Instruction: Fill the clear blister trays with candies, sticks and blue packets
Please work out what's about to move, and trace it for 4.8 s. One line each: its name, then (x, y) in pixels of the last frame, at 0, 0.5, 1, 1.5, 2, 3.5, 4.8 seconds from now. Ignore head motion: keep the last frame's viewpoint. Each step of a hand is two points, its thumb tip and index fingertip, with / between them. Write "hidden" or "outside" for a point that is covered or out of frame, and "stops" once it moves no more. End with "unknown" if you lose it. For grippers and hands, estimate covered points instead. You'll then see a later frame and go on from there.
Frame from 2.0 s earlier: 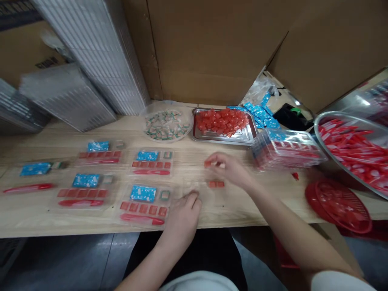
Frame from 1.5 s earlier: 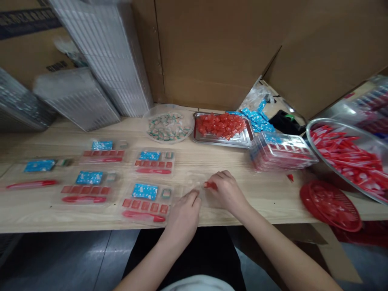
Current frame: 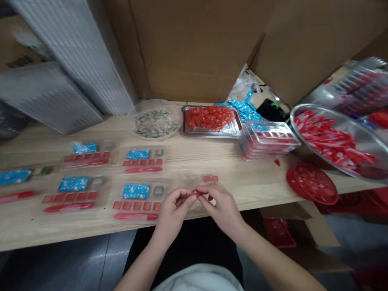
red square candy: (198, 193) (203, 207) (202, 202) (202, 200) (202, 177) (200, 179) hidden
left hand: (194, 196)/(193, 196) (202, 209)/(199, 212) (200, 208)/(196, 202) (200, 202)/(198, 202) (196, 206)/(203, 202) stops
right hand: (200, 196)/(195, 192) (205, 210)/(200, 203) (206, 207)/(204, 199) (206, 202)/(204, 201) (201, 178)/(203, 177) (204, 120)/(203, 122) (192, 166)/(191, 166)

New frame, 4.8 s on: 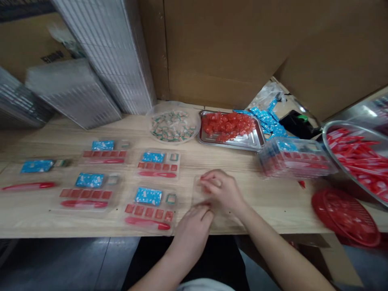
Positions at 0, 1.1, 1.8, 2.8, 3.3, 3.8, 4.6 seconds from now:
clear five-slot candy insert: (213, 196) (182, 188) (17, 183) (37, 178) (19, 185) outside (149, 209)
red square candy: (204, 181) (162, 192) hidden hidden hidden hidden hidden
blister tray with blue packet and red stick: (34, 176) (34, 176) (34, 176) (34, 176) (13, 185) outside (150, 207)
blister tray with blue packet and red stick: (151, 209) (151, 209) (151, 209) (151, 209) (151, 209) (152, 209) (215, 205)
left hand: (209, 222)/(216, 218) (148, 198)/(151, 184) outside (11, 177)/(7, 180) outside outside (138, 212)/(127, 195)
right hand: (209, 178)/(208, 179) (204, 195)/(198, 177) (76, 182)/(76, 174) (38, 165)/(28, 161) (158, 183)/(164, 179) (154, 239)/(150, 210) (242, 231)/(255, 230)

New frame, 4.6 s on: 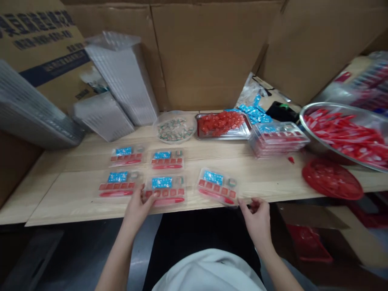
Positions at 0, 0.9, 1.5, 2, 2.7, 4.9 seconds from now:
blister tray with blue packet and red stick: (218, 188) (214, 192) (180, 184) (179, 187) (179, 187) hidden
blister tray with blue packet and red stick: (167, 160) (167, 160) (167, 160) (162, 152) (117, 179) (220, 172)
left hand: (157, 192)/(147, 183) (193, 192)/(186, 176) (153, 170)/(147, 164) (142, 153)/(141, 145) (98, 185)/(98, 179) (222, 171)/(209, 158)
right hand: (240, 199)/(252, 199) (228, 203)/(224, 198) (187, 158)/(188, 160) (173, 151)/(175, 150) (121, 175)/(119, 176) (242, 163)/(233, 168)

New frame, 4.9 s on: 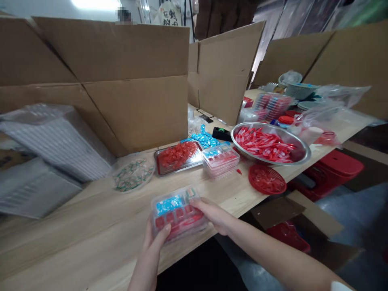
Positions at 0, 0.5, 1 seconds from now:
blister tray with blue packet and red stick: (177, 212) (222, 143) (222, 143)
left hand: (173, 213)/(164, 200) (224, 145)/(209, 144) (222, 144)/(217, 147)
right hand: (190, 198)/(187, 203) (233, 131)/(231, 139) (232, 147)/(230, 156)

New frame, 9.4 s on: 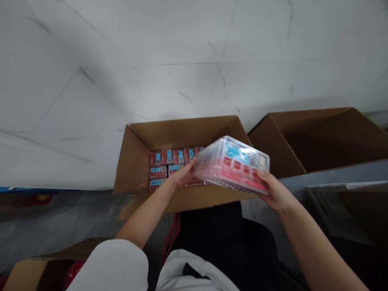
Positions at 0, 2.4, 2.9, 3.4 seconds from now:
stack of filled blister trays: (232, 166) (153, 187) (151, 187) (154, 179)
left hand: (195, 157)/(206, 164) (161, 177)/(159, 179) (160, 172)/(158, 175) (165, 177)/(164, 172)
right hand: (255, 168)/(243, 166) (162, 182)/(167, 175) unknown

